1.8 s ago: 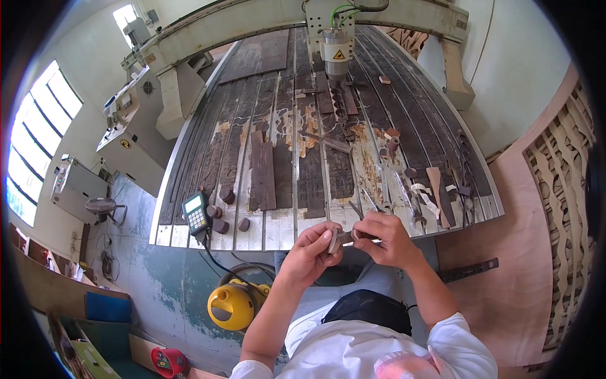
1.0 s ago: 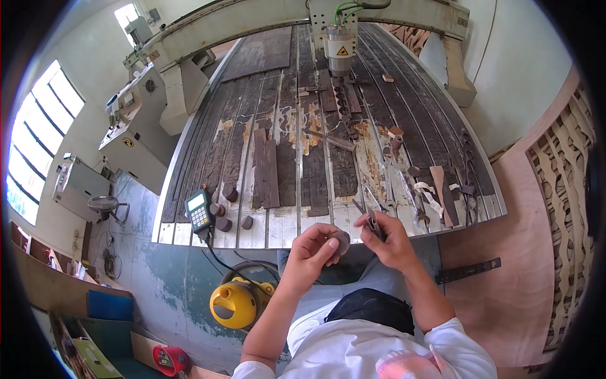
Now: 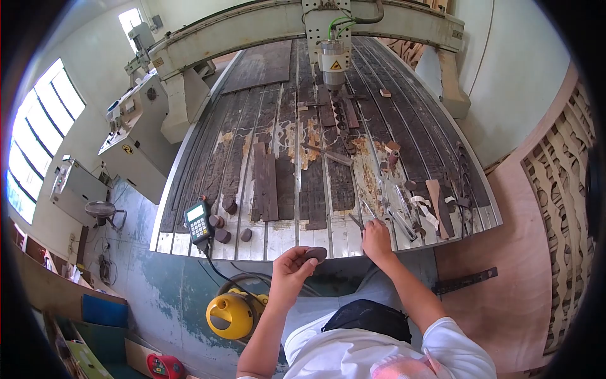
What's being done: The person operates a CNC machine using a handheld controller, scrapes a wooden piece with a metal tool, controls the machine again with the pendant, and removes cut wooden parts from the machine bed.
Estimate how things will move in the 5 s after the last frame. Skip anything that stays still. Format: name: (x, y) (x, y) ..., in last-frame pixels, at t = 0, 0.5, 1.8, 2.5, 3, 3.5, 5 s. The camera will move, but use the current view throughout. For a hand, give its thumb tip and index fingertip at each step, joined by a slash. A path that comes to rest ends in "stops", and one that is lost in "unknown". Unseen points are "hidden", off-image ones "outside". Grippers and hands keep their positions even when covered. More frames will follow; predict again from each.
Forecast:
dark wooden disc: (316, 254) (323, 243) (343, 254) (345, 253) (342, 244) (341, 241) (346, 249)
flat metal scraper: (360, 225) (364, 220) hidden hidden hidden hidden (506, 270)
left hand: (315, 259)/(314, 250) (323, 245)/(324, 240) (339, 247)/(345, 241) (340, 247)/(342, 240) (336, 246)/(334, 237) (335, 246)/(339, 238) (341, 257)/(341, 248)
right hand: (364, 231)/(367, 229) (365, 224)/(367, 218) (372, 236)/(383, 233) (373, 230)/(384, 229) (371, 236)/(380, 233) (364, 245)/(376, 239) (366, 242)/(378, 241)

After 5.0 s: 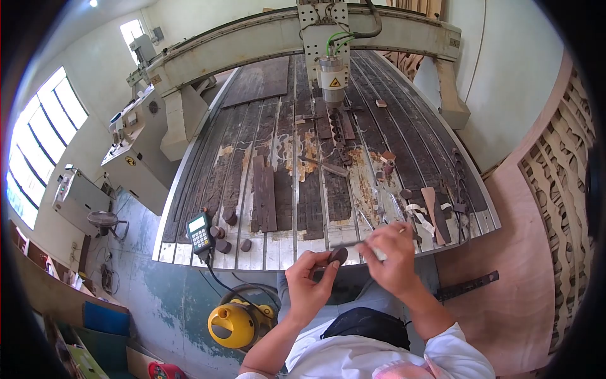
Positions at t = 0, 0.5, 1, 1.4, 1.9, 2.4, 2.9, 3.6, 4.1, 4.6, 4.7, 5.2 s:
dark wooden disc: (338, 256) (333, 255) (338, 251) (338, 260) (340, 252) (334, 251) (335, 259) (337, 262) (334, 256) (341, 267) (342, 275) (342, 274)
flat metal scraper: (358, 244) (370, 226) (357, 255) (357, 245) (364, 245) (350, 263) (357, 242) (348, 266) (362, 247) (356, 264) (364, 240) (353, 275)
left hand: (334, 264)/(333, 255) (328, 260)/(329, 253) (329, 255)/(332, 250) (331, 261)/(336, 253) (334, 262)/(333, 250) (329, 256)/(324, 243) (330, 261)/(324, 249) (330, 264)/(333, 251) (332, 261)/(331, 246) (336, 271)/(338, 256) (336, 274)/(338, 258) (336, 275)/(336, 262)
right hand: (356, 249)/(368, 247) (368, 232)/(379, 235) (361, 250)/(370, 249) (357, 247)/(368, 245) (364, 244)/(369, 245) (353, 260)/(365, 253) (355, 250)/(368, 245) (351, 264)/(364, 258) (362, 247)/(373, 243) (354, 266)/(369, 258) (360, 251)/(376, 244) (354, 273)/(369, 264)

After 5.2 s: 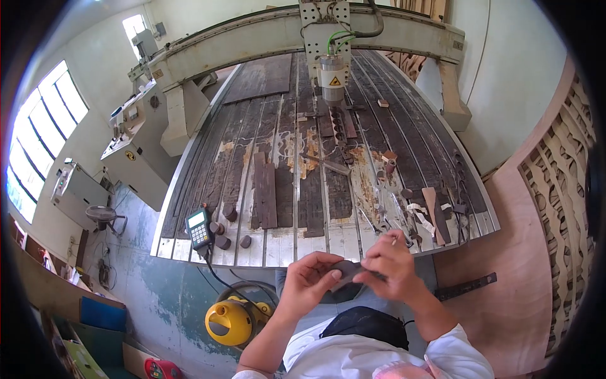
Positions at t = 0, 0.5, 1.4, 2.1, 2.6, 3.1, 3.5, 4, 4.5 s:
flat metal scraper: (356, 272) (372, 235) (361, 245) (356, 267) (365, 241) (375, 244) (372, 262) (383, 255) (375, 253)
right hand: (357, 270)/(372, 261) (371, 234)/(379, 237) (361, 253)/(375, 249) (355, 267)/(368, 259) (362, 248)/(376, 244) (368, 246)/(374, 244) (353, 273)/(362, 264) (357, 267)/(362, 260) (353, 266)/(352, 257)

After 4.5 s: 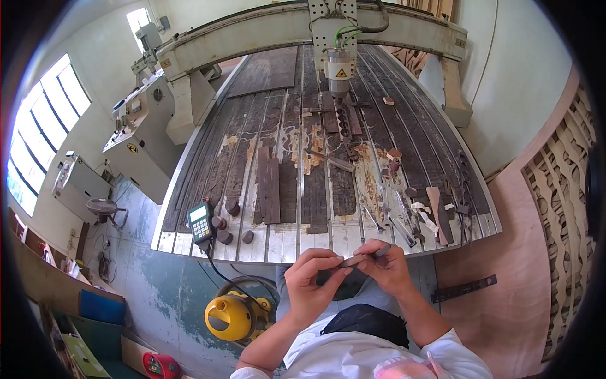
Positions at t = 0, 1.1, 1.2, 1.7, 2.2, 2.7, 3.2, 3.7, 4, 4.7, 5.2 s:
dark wooden disc: (352, 261) (337, 252) (339, 250) (338, 255) (342, 259) (339, 257) (343, 261) (346, 264) (348, 266) (342, 260) (346, 264)
flat metal scraper: (381, 252) (369, 238) (365, 244) (350, 263) (356, 263) (354, 256) (360, 263) (361, 257) (356, 271) (362, 256) (352, 272)
left hand: (345, 271)/(340, 263) (337, 254)/(335, 242) (336, 251)/(336, 241) (333, 253)/(334, 247) (336, 256)/(338, 252) (335, 256)/(335, 250) (340, 260)/(343, 245) (342, 265)/(347, 249) (344, 266)/(350, 249) (342, 264)/(345, 248) (342, 265)/(345, 256)
right hand: (358, 264)/(357, 255) (367, 244)/(370, 241) (366, 249)/(371, 243) (355, 263)/(365, 259) (357, 265)/(365, 259) (357, 264)/(366, 258) (363, 267)/(373, 262) (364, 265)/(375, 260) (364, 265)/(374, 259) (368, 254)/(379, 249) (359, 268)/(374, 261)

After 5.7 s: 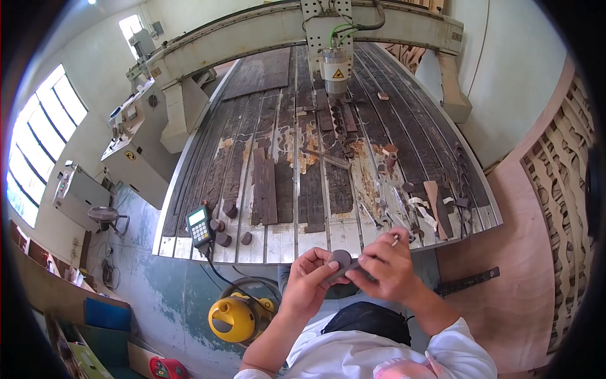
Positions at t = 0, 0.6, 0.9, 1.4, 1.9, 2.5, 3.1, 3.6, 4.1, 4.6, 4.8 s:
dark wooden disc: (340, 262) (343, 263) (341, 263) (341, 265) (344, 264) (344, 260) (343, 249) (363, 238) (365, 229) stops
flat metal scraper: (347, 270) (351, 271) (350, 272) (356, 242) (368, 255) (366, 262) (355, 264) (372, 241) (364, 230) stops
left hand: (334, 264)/(334, 258) (335, 264)/(340, 247) (336, 265)/(340, 250) (332, 265)/(338, 249) (336, 265)/(342, 247) (338, 266)/(338, 252) (293, 245)/(295, 245) (200, 239)/(192, 242) (202, 238)/(200, 237) stops
right hand: (351, 272)/(366, 263) (355, 270)/(370, 263) (356, 270)/(370, 263) (360, 251)/(373, 246) (353, 277)/(363, 254) (348, 268)/(355, 264) (350, 259)/(350, 251) (368, 242)/(371, 239) (366, 232)/(369, 229) stops

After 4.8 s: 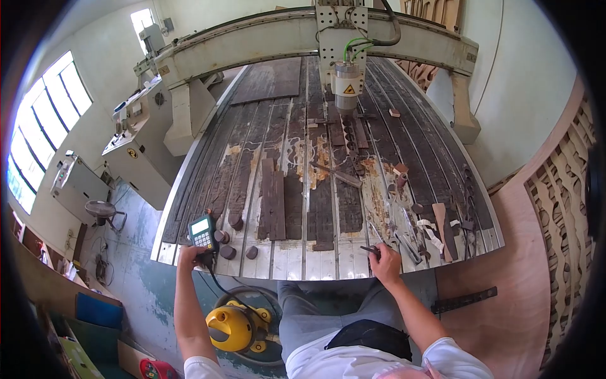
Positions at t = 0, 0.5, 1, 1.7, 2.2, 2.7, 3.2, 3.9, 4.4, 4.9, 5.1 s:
left hand: (204, 248)/(201, 244) (205, 248)/(201, 245) (205, 248)/(203, 246) (202, 249)/(200, 248) (201, 250)/(200, 249) (201, 249)/(200, 249) (204, 243)/(200, 247) (202, 236)/(202, 240) stops

